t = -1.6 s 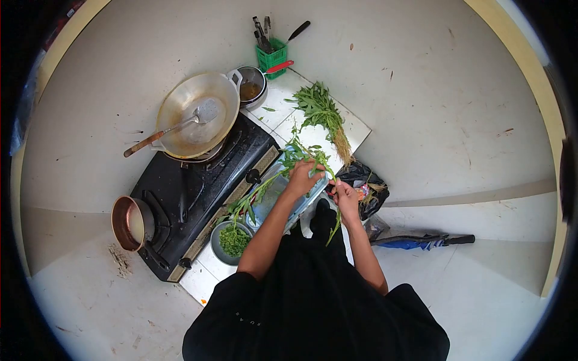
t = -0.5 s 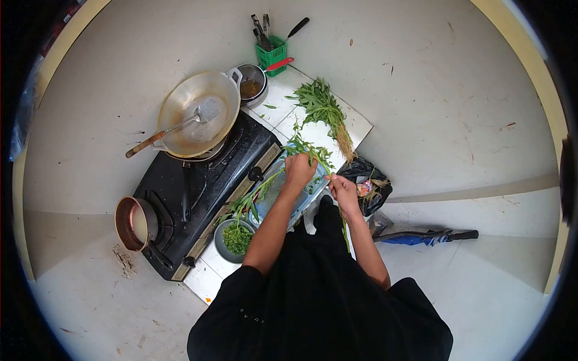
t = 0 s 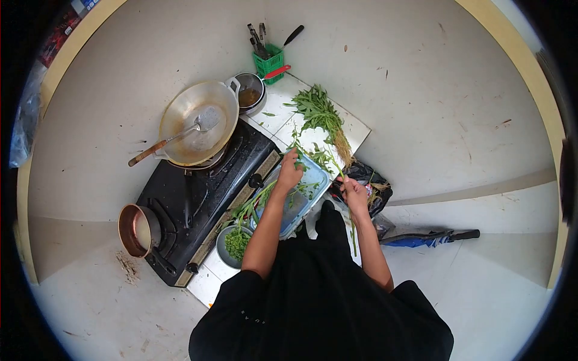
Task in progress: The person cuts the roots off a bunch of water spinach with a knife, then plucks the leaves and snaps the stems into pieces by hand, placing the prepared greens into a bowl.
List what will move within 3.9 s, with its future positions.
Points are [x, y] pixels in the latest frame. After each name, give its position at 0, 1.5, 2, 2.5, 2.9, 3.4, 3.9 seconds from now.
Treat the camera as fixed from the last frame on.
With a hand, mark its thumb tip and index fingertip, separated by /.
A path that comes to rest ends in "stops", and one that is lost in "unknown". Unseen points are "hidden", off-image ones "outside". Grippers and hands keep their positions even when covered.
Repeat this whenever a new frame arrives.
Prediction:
long water spinach stem: [344, 178] [342, 181] [340, 182] [338, 183] [348, 180] [332, 183] [278, 196]
left hand: [300, 163]/[295, 147] [291, 151]/[290, 144] [313, 168]/[319, 158] [308, 163]/[307, 161] [291, 154]/[290, 153] [311, 165]/[315, 164] [238, 185]/[239, 186]
right hand: [346, 175]/[337, 178] [344, 181]/[340, 180] [341, 183]/[341, 180] [340, 184]/[340, 181] [350, 179]/[347, 179] [336, 179]/[331, 182] [314, 204]/[310, 197]

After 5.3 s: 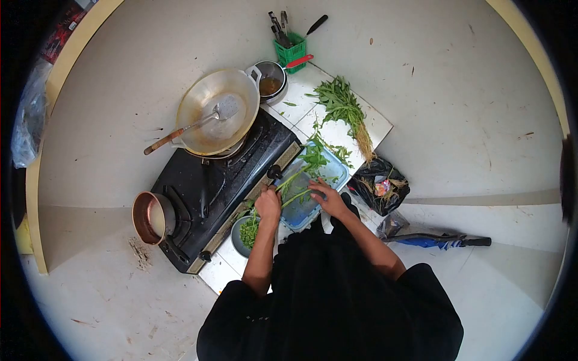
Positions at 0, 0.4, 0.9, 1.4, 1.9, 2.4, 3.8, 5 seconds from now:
long water spinach stem: [289, 201] [283, 205] [274, 215] stops
leafy water spinach stalk: [282, 185] [282, 178] [318, 163] [346, 156] [349, 152] [348, 159] [333, 157] [336, 167]
left hand: [277, 191]/[273, 188] [268, 185]/[267, 181] [280, 158]/[288, 148] [332, 147]/[326, 128] [350, 170]/[351, 170] [344, 179]/[341, 180] [336, 169]/[334, 174] [320, 162]/[313, 159]
right hand: [312, 195]/[308, 186] [321, 181]/[321, 172] [362, 157]/[345, 155] [346, 183]/[342, 181] [351, 176]/[345, 171] [350, 183]/[348, 184] [339, 177]/[336, 177] [335, 181]/[332, 182]

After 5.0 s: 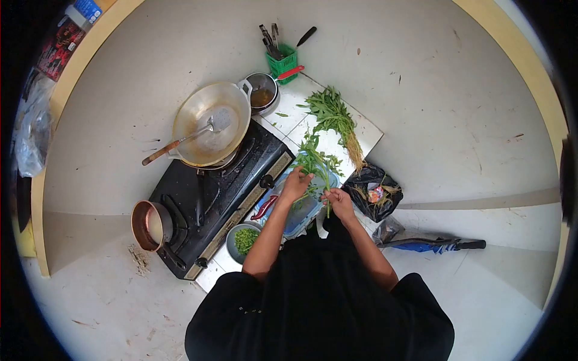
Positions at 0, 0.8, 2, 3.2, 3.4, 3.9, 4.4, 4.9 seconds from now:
leafy water spinach stalk: [324, 176] [323, 172] [325, 173] [325, 161] [327, 161] [335, 153] [342, 152] [335, 162]
left hand: [310, 172]/[303, 169] [323, 182]/[322, 182] [304, 162]/[300, 169] [328, 175]/[323, 181] [328, 177]/[323, 183] [333, 165]/[329, 167] [320, 161]/[309, 164] [337, 160]/[331, 162]
right hand: [325, 190]/[323, 190] [325, 186]/[323, 187] [328, 186]/[328, 188] [331, 171]/[331, 172] [331, 172]/[331, 171] [339, 164]/[339, 161] [343, 160]/[343, 157] [343, 172]/[341, 164]

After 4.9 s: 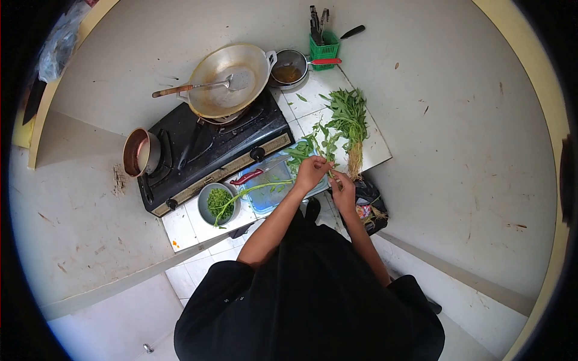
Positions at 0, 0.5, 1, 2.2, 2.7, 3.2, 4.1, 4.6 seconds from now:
leafy water spinach stalk: [329, 162] [327, 165] [327, 165] [326, 163] [325, 162] [325, 167] [336, 161] [340, 158]
left hand: [330, 162]/[325, 161] [324, 165]/[324, 167] [322, 167]/[317, 172] [317, 153]/[320, 147] [304, 140]/[304, 140] [321, 168]/[321, 163] [301, 151]/[299, 145] [303, 147]/[303, 143]
right hand: [331, 176]/[333, 167] [329, 172]/[326, 172] [332, 171]/[330, 175] [331, 172]/[328, 175] [332, 172]/[328, 174] [334, 173]/[328, 174] [345, 168]/[333, 169] [352, 171]/[339, 171]

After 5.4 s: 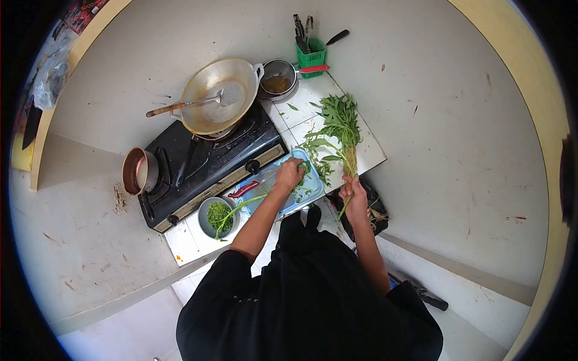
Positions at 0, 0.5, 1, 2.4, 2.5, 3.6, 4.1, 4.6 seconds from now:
leafy water spinach stalk: [345, 164] [336, 168] [331, 171] [340, 170] [341, 170] [337, 173] stops
left hand: [302, 167]/[301, 160] [332, 174]/[337, 174] [331, 173]/[333, 175] [302, 163]/[297, 168] [302, 164]/[298, 165] [319, 168]/[318, 165] [295, 151]/[294, 150] [311, 162]/[321, 157]
right hand: [357, 174]/[343, 175] [345, 177]/[330, 180] [334, 180]/[330, 183] [345, 176]/[343, 180] [344, 177]/[343, 180] [344, 177]/[345, 181] [346, 180]/[345, 184] [348, 181]/[344, 184]

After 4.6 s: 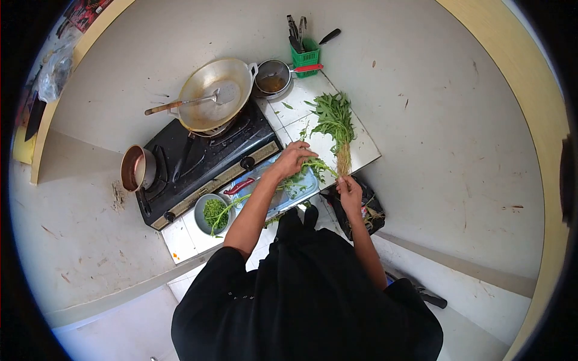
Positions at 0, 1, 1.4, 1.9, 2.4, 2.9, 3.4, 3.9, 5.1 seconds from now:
leafy water spinach stalk: [331, 171] [329, 171] [342, 166] [332, 163] [327, 160] [321, 170] [337, 166] [327, 166] [338, 164]
left hand: [304, 158]/[314, 153] [306, 153]/[304, 152] [292, 148]/[292, 150] [311, 154]/[316, 151] [307, 155]/[313, 160] [295, 156]/[293, 155] [288, 155]/[288, 148] [311, 162]/[309, 157] [304, 166]/[307, 158]
right hand: [341, 176]/[337, 179] [336, 176]/[333, 180] [351, 172]/[345, 176] [341, 171]/[333, 176] [331, 166]/[328, 166] [327, 174]/[324, 181] [342, 169]/[335, 175] [332, 169]/[325, 175] [344, 166]/[335, 172]

